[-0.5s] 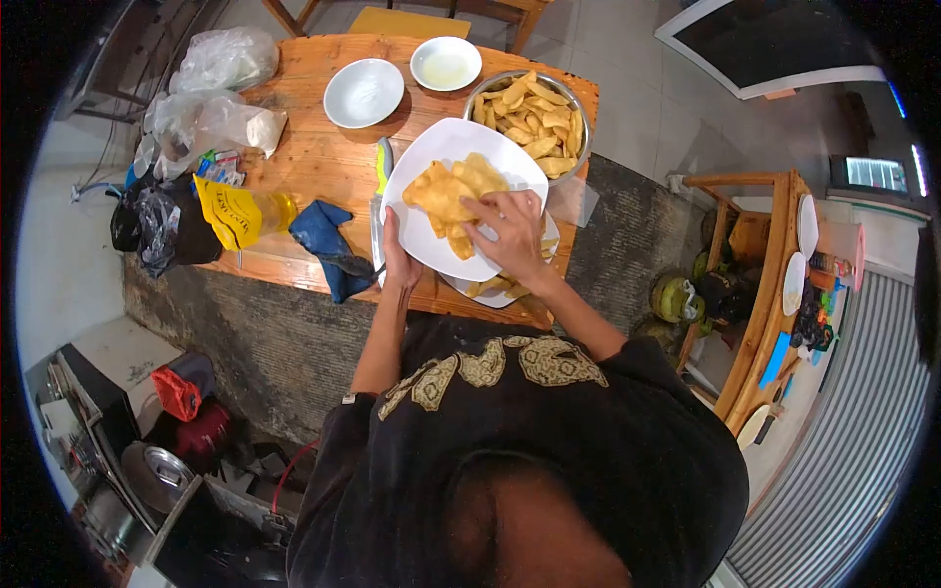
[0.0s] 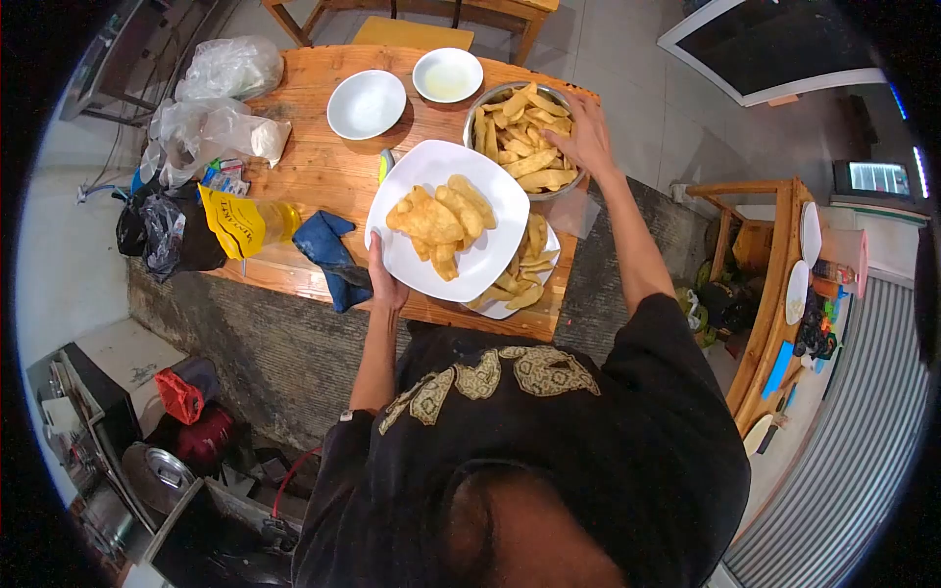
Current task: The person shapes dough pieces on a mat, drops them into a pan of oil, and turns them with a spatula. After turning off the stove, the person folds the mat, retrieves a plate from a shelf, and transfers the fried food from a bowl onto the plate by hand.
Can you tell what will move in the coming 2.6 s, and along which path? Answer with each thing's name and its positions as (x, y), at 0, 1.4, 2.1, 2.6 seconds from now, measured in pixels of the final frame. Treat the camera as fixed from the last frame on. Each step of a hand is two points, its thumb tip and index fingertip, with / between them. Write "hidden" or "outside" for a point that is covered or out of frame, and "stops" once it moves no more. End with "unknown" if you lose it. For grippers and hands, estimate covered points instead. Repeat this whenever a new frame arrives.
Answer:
long fried dough piece: hidden (474, 141) (488, 183) (464, 190)
left hand: (373, 234)/(393, 217) (386, 218)/(408, 203) (380, 232)/(402, 216) (364, 246)/(385, 228)
right hand: (546, 130)/(560, 90) (485, 165)/(477, 147) (520, 142)/(507, 131) (556, 187)/(555, 156)

